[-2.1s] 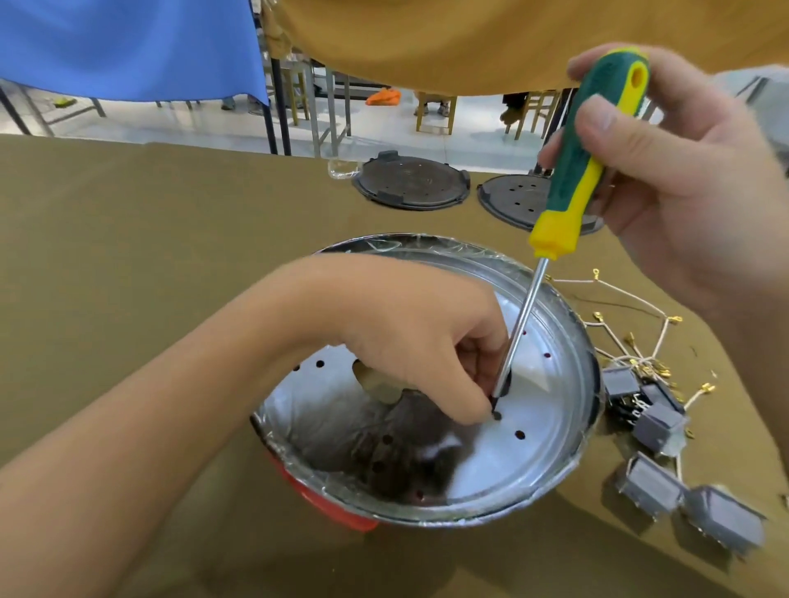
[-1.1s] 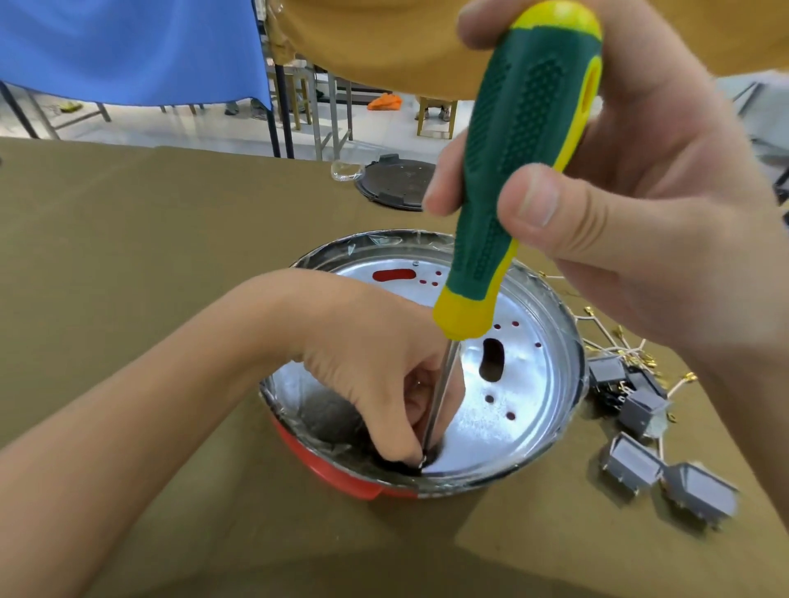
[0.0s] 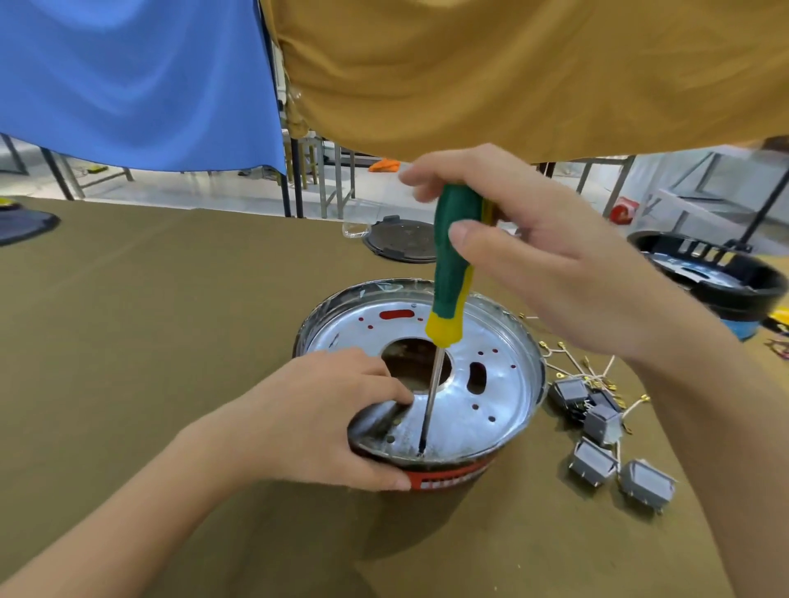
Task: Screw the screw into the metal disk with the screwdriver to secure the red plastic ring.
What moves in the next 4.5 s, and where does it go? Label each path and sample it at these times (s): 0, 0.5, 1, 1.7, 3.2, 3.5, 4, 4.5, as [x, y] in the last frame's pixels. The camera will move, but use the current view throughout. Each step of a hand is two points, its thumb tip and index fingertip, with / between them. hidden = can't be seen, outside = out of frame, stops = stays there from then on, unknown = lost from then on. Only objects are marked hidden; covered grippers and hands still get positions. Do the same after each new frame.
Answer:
green and yellow screwdriver: [448, 311] [472, 327] [467, 318] [462, 325] [467, 371] [470, 375] [481, 338] [468, 314]
metal disk with red plastic ring: [420, 381] [423, 380] [379, 317] [343, 272] [362, 257] [363, 255] [369, 262] [369, 265]
small screw: [422, 455] [427, 459] [407, 409] [387, 354] [389, 345] [389, 346] [409, 358] [411, 359]
left hand: [414, 486]/[420, 399] [319, 372]/[328, 372] [291, 331]/[302, 309] [269, 310]/[246, 260] [306, 319]/[267, 242] [305, 320]/[267, 243] [306, 315]/[284, 256] [309, 318]/[293, 262]
right hand: [445, 226]/[405, 194] [434, 249]/[452, 247] [451, 283]/[458, 265] [450, 274]/[503, 303] [484, 395]/[493, 376] [477, 391]/[492, 379] [486, 336]/[498, 314] [465, 306]/[478, 278]

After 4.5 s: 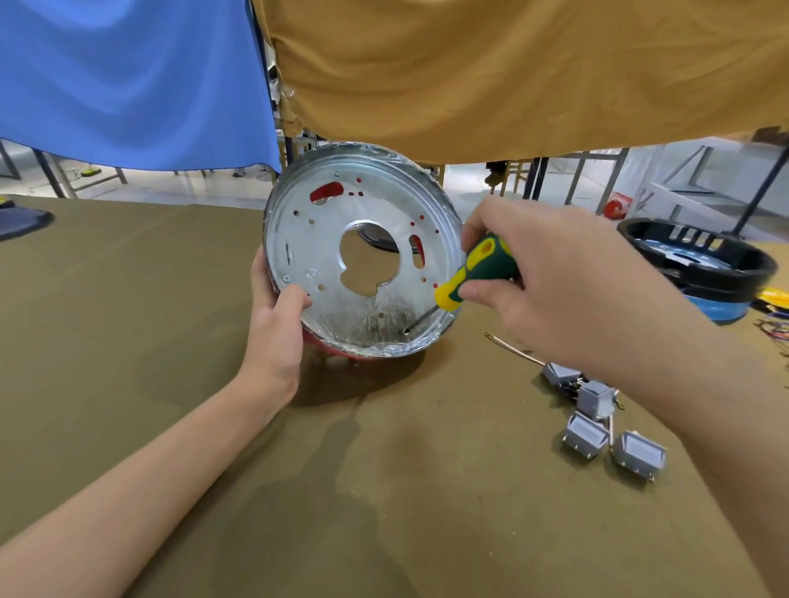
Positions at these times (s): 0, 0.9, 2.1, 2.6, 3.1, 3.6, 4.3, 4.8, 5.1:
green and yellow screwdriver: [460, 286] [458, 297] [466, 304] [548, 227] [588, 298] [663, 372] [666, 367] [574, 258] [538, 247]
metal disk with red plastic ring: [364, 252] [360, 257] [366, 260] [375, 325] [379, 349] [397, 360] [448, 387] [452, 392] [450, 395]
small screw: [406, 332] [405, 337] [408, 339] hidden hidden hidden [498, 460] [504, 465] [506, 470]
left hand: [305, 300]/[288, 247] [299, 309]/[290, 257] [299, 308]/[289, 256] [299, 308]/[316, 314] [286, 331]/[289, 336] [307, 342]/[318, 347] [349, 326]/[367, 349] [344, 349]/[350, 349] [339, 354]/[362, 336]
right hand: [457, 278]/[470, 250] [452, 304]/[455, 273] [454, 293]/[470, 278] [582, 208]/[587, 201] [609, 312]/[578, 302] [669, 446]/[673, 409] [671, 433]/[669, 403] [540, 323]/[552, 303] [513, 307]/[530, 287]

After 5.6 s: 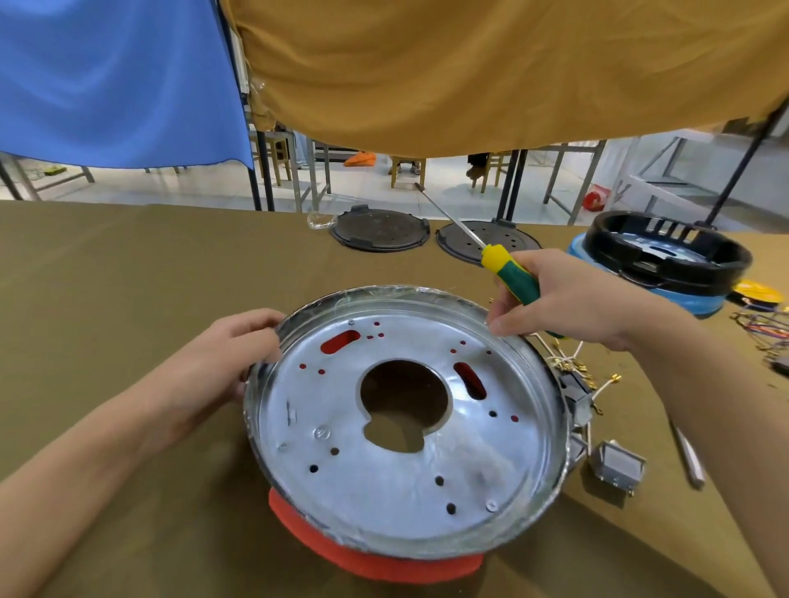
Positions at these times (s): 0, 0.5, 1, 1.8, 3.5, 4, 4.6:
green and yellow screwdriver: [501, 263] [481, 296] [470, 312] [472, 333] [525, 277] [525, 285] [530, 285]
metal disk with red plastic ring: [407, 428] [430, 457] [432, 457] [430, 456] [411, 448] [357, 396] [356, 397]
small screw: [492, 506] [549, 541] [553, 537] [550, 535] [528, 507] [468, 443] [468, 439]
small screw: hidden [489, 361] [483, 365] [485, 365] [472, 346] [413, 301] [420, 306]
left hand: [290, 364]/[320, 345] [323, 354]/[336, 355] [305, 360]/[310, 353] [314, 364]/[323, 355] [296, 358]/[331, 387] [253, 296]/[258, 325] [254, 297]/[258, 335]
right hand: [489, 329]/[496, 304] [486, 354]/[484, 337] [488, 362]/[483, 346] [486, 353]/[497, 349] [511, 313]/[530, 294] [534, 293]/[524, 277] [537, 292]/[519, 276]

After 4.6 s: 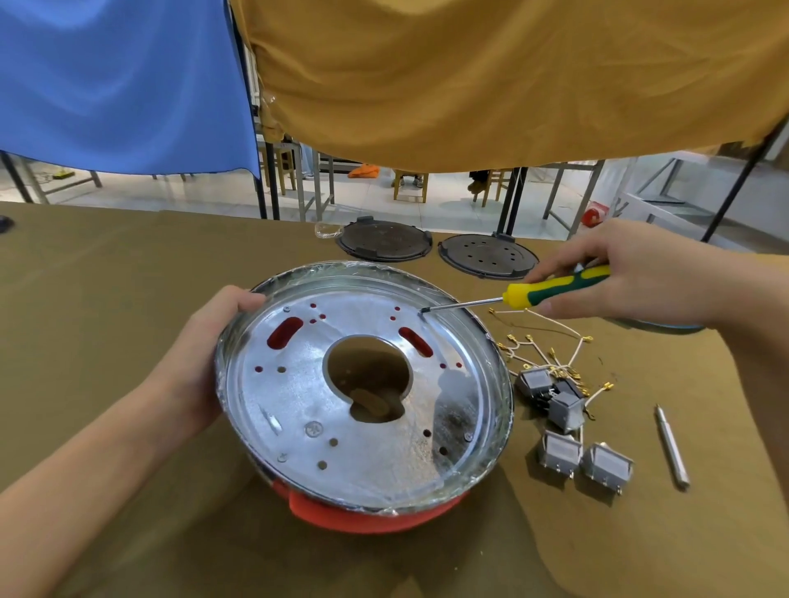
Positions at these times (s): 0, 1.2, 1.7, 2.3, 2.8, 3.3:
green and yellow screwdriver: [526, 295] [519, 270] [470, 240] [470, 238] [468, 235] [462, 238]
metal disk with red plastic ring: [364, 395] [378, 405] [378, 412] stops
small screw: [467, 436] [480, 446] stops
small screw: [425, 311] [429, 325] [429, 335] stops
left hand: [272, 300]/[275, 334] [282, 312]/[289, 337] [280, 315]/[287, 341] [279, 319]/[288, 341] [279, 321]/[289, 342] [293, 321]/[306, 343]
right hand: [533, 301]/[516, 286] [540, 253]/[533, 249] [487, 215]/[465, 186] [492, 210]/[466, 187] [440, 166]/[467, 176] [459, 157]/[459, 158]

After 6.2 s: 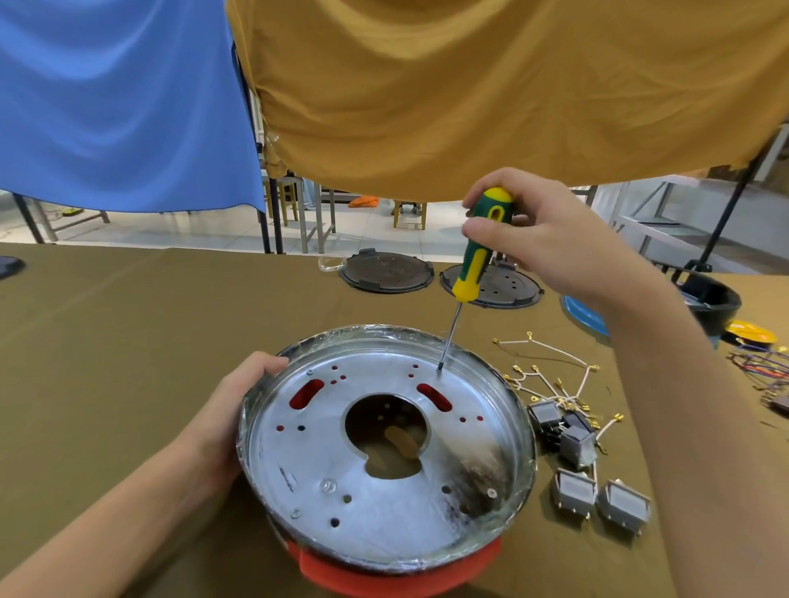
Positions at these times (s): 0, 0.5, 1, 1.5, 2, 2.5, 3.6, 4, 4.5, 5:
green and yellow screwdriver: [471, 276] [471, 278] [462, 276] [462, 277] [434, 265] [529, 366] [506, 420] [533, 478] stops
metal disk with red plastic ring: [386, 456] [387, 457] [388, 457] [391, 457] [393, 449] [320, 410] [346, 401] [349, 403] [369, 410] [356, 438]
small screw: [492, 493] [492, 493] [492, 493] [492, 493] [494, 486] [420, 463] hidden hidden hidden hidden
right hand: [461, 217]/[461, 210] [457, 215]/[469, 213] [441, 212]/[471, 213] [444, 200]/[474, 207] [441, 200]/[447, 185] [551, 369]/[554, 370] [502, 422]/[512, 424] [442, 372]/[439, 339] [451, 390]/[444, 335] [457, 347]/[456, 358]

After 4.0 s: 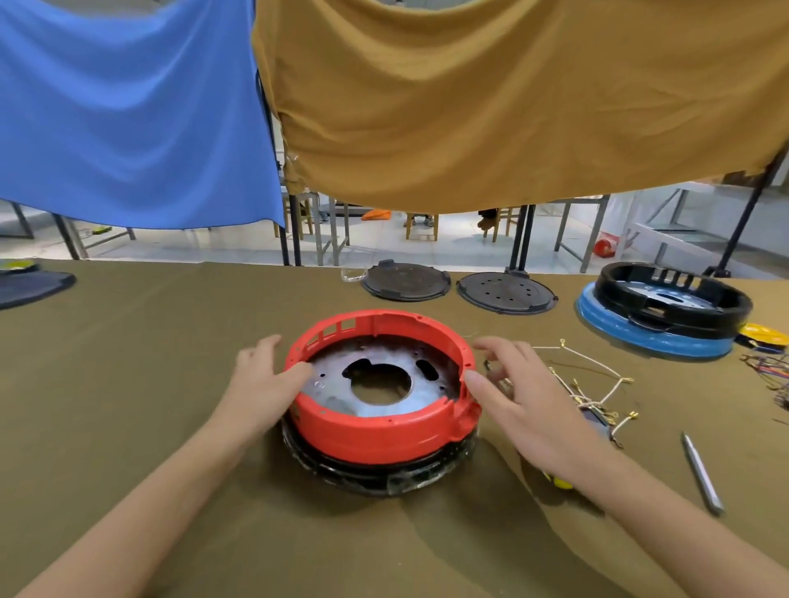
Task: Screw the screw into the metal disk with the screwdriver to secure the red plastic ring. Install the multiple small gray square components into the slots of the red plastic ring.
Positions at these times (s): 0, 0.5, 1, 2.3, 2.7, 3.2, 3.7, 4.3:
metal disk with red plastic ring: [381, 398] [399, 404] [388, 430] [397, 422] [397, 419] [404, 418] [428, 423] [421, 426]
small gray square component: [591, 480] [591, 480] [591, 480] [591, 480] [591, 480] [591, 480] [595, 477] [517, 425]
left hand: [312, 367]/[298, 348] [315, 349]/[332, 346] [310, 367]/[331, 345] [321, 369]/[329, 356] [322, 363]/[334, 354] [315, 353]/[333, 352] [399, 400]/[379, 445] [400, 457]/[374, 452]
right hand: [466, 368]/[463, 340] [474, 385]/[466, 336] [479, 346]/[478, 357] [471, 369]/[472, 339] [473, 366]/[455, 365] [539, 368]/[520, 346] [590, 495]/[579, 460] [534, 448]/[501, 410]

